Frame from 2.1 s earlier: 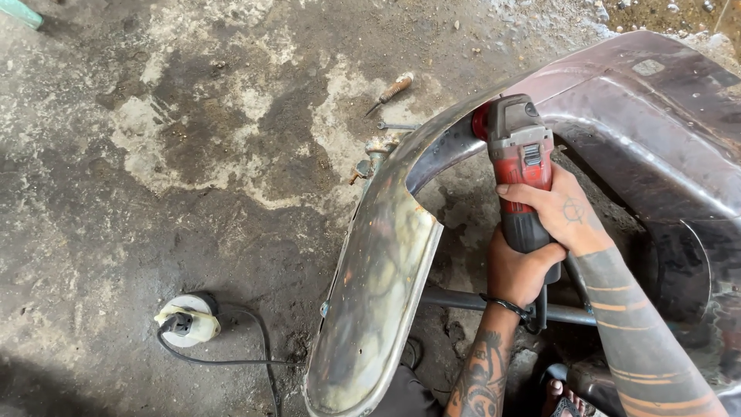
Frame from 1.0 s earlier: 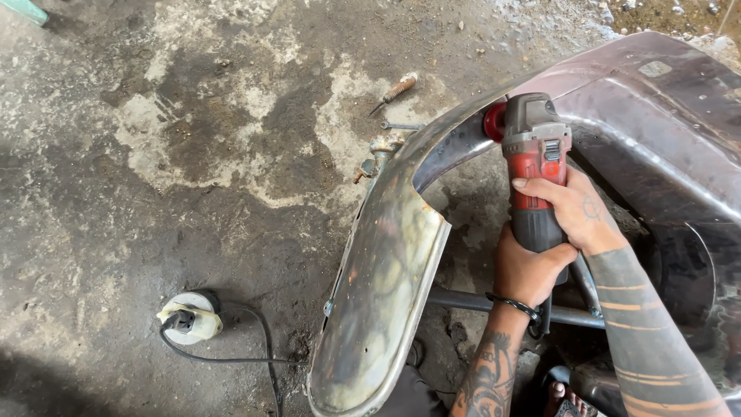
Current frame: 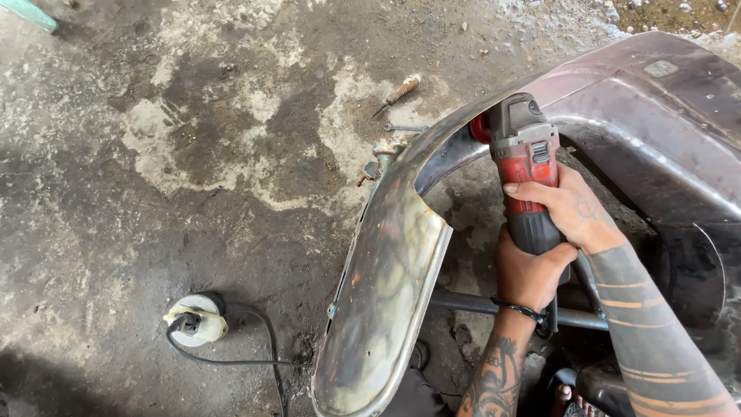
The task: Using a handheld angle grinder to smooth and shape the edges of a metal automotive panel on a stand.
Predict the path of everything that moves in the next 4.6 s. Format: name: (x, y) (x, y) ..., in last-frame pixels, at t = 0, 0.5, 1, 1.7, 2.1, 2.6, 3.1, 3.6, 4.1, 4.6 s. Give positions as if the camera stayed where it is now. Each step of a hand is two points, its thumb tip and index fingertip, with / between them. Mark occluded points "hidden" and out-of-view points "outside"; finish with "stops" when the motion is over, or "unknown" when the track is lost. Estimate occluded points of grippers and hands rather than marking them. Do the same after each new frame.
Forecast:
red and gray angle grinder: (528, 174) (529, 173) (528, 174) (524, 177) (519, 181) (515, 181) (518, 180) (511, 181) (502, 188) (527, 171)
right hand: (508, 188)/(525, 194) (509, 189)/(523, 192) (503, 194)/(515, 191) (502, 197)/(520, 189) (495, 201)/(515, 190) (490, 203)/(512, 189) (493, 200)/(516, 188) (483, 201)/(506, 189) (479, 207)/(493, 191) (502, 188)/(515, 185)

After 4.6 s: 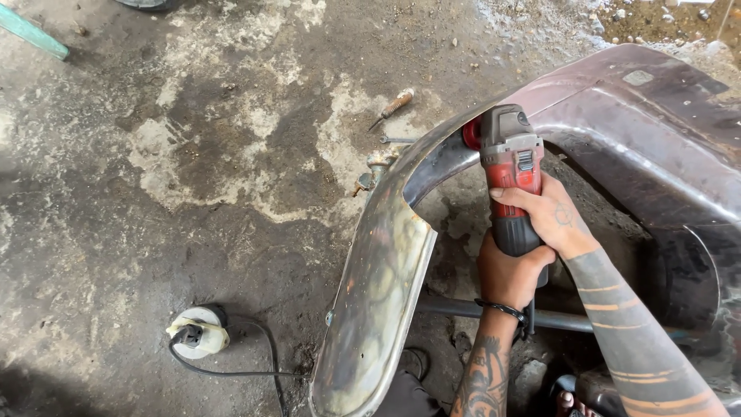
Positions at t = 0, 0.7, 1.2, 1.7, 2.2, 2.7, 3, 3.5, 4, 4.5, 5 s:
red and gray angle grinder: (513, 178) (513, 178) (509, 180) (500, 187) (496, 190) (509, 182) (495, 191) (502, 192) (513, 214) (534, 222) (532, 242)
left hand: (552, 255)/(523, 234) (559, 250)/(530, 232) (560, 252)/(529, 232) (563, 252)/(527, 231) (561, 252)/(529, 234) (564, 252)/(532, 232) (560, 253)/(526, 234) (555, 259)/(521, 240) (560, 274)/(525, 257) (595, 282)/(543, 253) (590, 317)/(553, 281)
right hand: (490, 195)/(504, 192) (493, 196)/(506, 192) (490, 200)/(503, 195) (480, 205)/(493, 193) (480, 209)/(490, 196) (482, 200)/(496, 189) (479, 210)/(490, 196) (481, 211)/(493, 198) (495, 237)/(507, 217) (517, 251)/(526, 226) (522, 262)/(518, 238)

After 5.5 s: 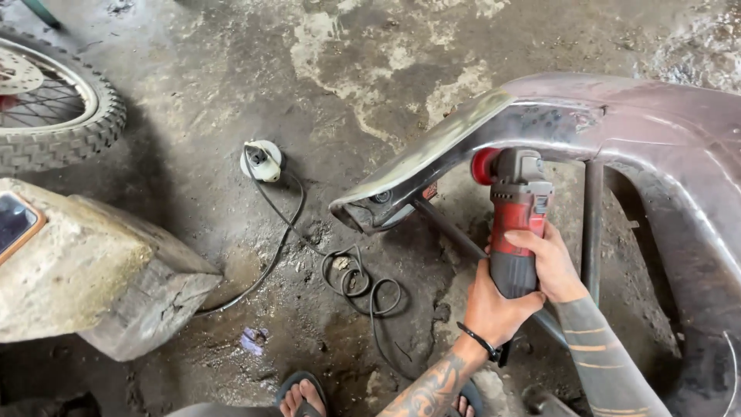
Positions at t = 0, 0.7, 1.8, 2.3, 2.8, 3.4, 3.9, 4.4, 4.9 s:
red and gray angle grinder: (519, 220) (504, 209) (494, 211) (501, 206) (501, 208) (489, 219) (486, 223) (489, 220) (482, 223)
left hand: (543, 298)/(507, 269) (532, 279)/(512, 257) (530, 278)/(511, 258) (530, 275)/(512, 255) (521, 277)/(491, 254) (522, 280)/(490, 255) (516, 285)/(489, 258) stops
right hand: (496, 239)/(500, 223) (475, 223)/(495, 212) (466, 231)/(488, 217) (470, 224)/(490, 212) (493, 224)/(490, 214) (474, 237)/(478, 225) (470, 241)/(477, 229) (472, 238)/(480, 226) (465, 240)/(475, 226)

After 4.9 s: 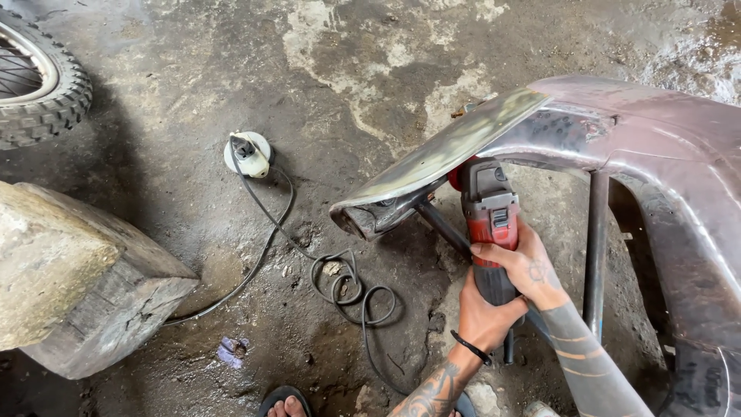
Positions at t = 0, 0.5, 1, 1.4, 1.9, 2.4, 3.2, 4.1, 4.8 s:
red and gray angle grinder: (492, 229) (497, 223) (495, 225) (571, 213) (618, 185) (630, 179) (648, 182) (636, 180) (628, 177)
left hand: (526, 297)/(497, 264) (525, 294)/(499, 263) (525, 294)/(498, 262) (596, 295)/(565, 259) (634, 262)/(598, 237) (660, 257)/(629, 235) (682, 263)/(651, 249) (656, 259)/(642, 250) (653, 255)/(629, 239)
right hand: (475, 248)/(483, 233) (481, 240)/(487, 227) (477, 242)/(486, 230) (549, 227)/(549, 214) (603, 194)/(600, 201) (612, 185)/(612, 195) (632, 187)/(631, 199) (608, 175)/(627, 188) (587, 175)/(630, 184)

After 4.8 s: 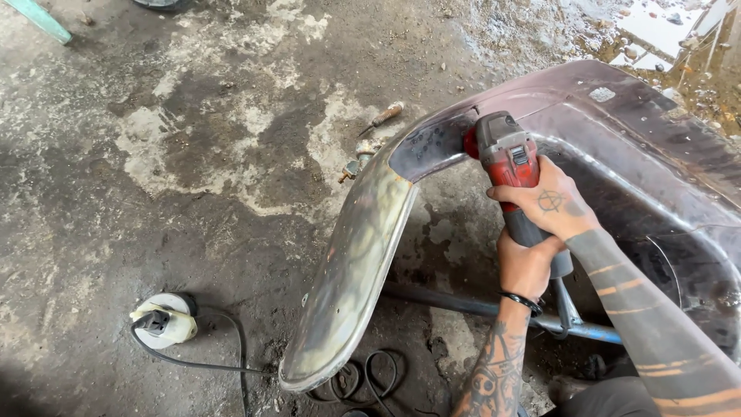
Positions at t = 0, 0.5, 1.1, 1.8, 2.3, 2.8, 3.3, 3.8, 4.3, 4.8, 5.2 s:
left hand: (570, 237)/(544, 221) (566, 238)/(543, 223) (565, 232)/(541, 220) (564, 234)/(541, 219) (568, 231)/(544, 218) (560, 228)/(538, 214) (558, 228)/(538, 214) (560, 231)/(540, 214) (556, 226)/(536, 211) (554, 227)/(533, 209) (575, 244)/(552, 226)
right hand: (482, 196)/(519, 177) (486, 197)/(521, 181) (483, 195)/(517, 177) (482, 193)/(517, 176) (481, 191)/(516, 173) (479, 188)/(511, 171) (478, 189)/(511, 171) (477, 191)/(511, 171) (475, 189)/(507, 164) (474, 190)/(505, 170) (496, 202)/(527, 184)

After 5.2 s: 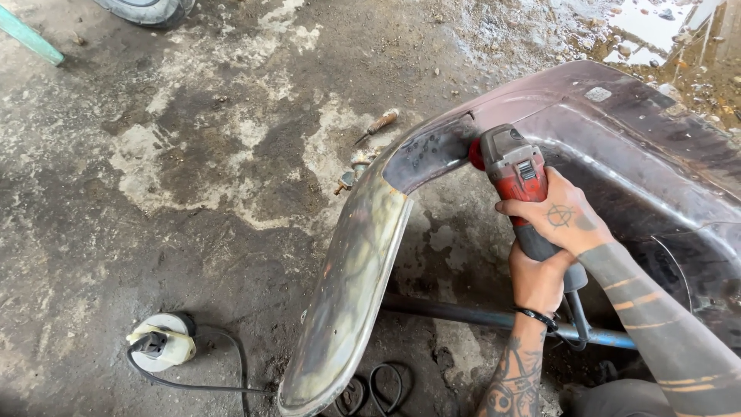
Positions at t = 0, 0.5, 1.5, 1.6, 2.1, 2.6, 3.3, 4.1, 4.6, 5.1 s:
red and gray angle grinder: (522, 188) (511, 180) (510, 174) (513, 174) (515, 171) (516, 170) (543, 166) (527, 180) stops
left hand: (580, 249)/(555, 230) (568, 240)/(543, 223) (566, 237)/(543, 222) (568, 238)/(546, 221) (567, 239)/(545, 221) (567, 238)/(545, 221) (587, 233)/(570, 220) (579, 241)/(551, 218) stops
right hand: (495, 209)/(527, 189) (484, 201)/(516, 180) (482, 197)/(515, 177) (487, 197)/(520, 179) (487, 195)/(520, 179) (488, 193)/(521, 176) (519, 183)/(551, 171) (505, 199)/(540, 181) stops

